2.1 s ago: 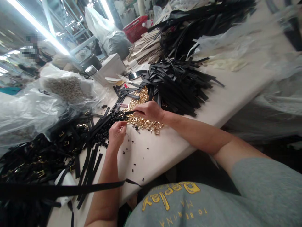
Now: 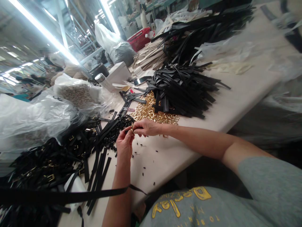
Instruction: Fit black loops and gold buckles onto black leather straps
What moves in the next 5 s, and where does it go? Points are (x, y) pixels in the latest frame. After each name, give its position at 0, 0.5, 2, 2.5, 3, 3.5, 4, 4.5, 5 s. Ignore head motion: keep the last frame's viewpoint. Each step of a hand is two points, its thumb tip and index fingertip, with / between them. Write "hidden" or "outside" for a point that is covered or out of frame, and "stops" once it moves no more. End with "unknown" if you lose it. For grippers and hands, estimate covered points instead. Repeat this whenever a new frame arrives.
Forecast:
black leather strap: (129, 131) (127, 131) hidden hidden (137, 131) (136, 136) (140, 136) (133, 124) (129, 108)
gold buckle: (132, 128) (132, 130) hidden hidden (135, 133) (135, 132) (134, 130) (134, 129) (135, 120)

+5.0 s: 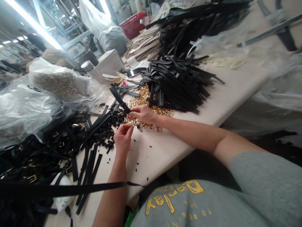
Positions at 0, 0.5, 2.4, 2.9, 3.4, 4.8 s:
black leather strap: (121, 102) (121, 105) (126, 119) (120, 115) (120, 116) (123, 120)
small black loop: hidden hidden hidden (121, 123) (122, 124) (129, 123)
left hand: (134, 127)/(132, 127) (137, 128)/(136, 129) (129, 118)/(129, 115) (118, 123)/(120, 123) (122, 124)/(120, 124) (127, 126)/(128, 124)
right hand: (127, 116)/(129, 119) (129, 114)/(132, 118) (127, 125)/(129, 127) (128, 123)/(132, 126) (129, 124)/(130, 127) (133, 125)/(135, 128)

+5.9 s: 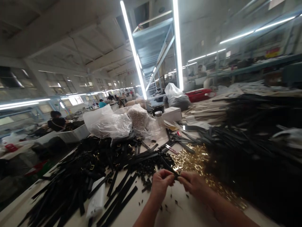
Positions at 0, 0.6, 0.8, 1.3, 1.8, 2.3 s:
right hand: (178, 177)/(185, 187) (177, 177)/(181, 186) (177, 176)/(180, 185) (177, 174)/(180, 182) (178, 178)/(183, 187) (181, 182)/(175, 183)

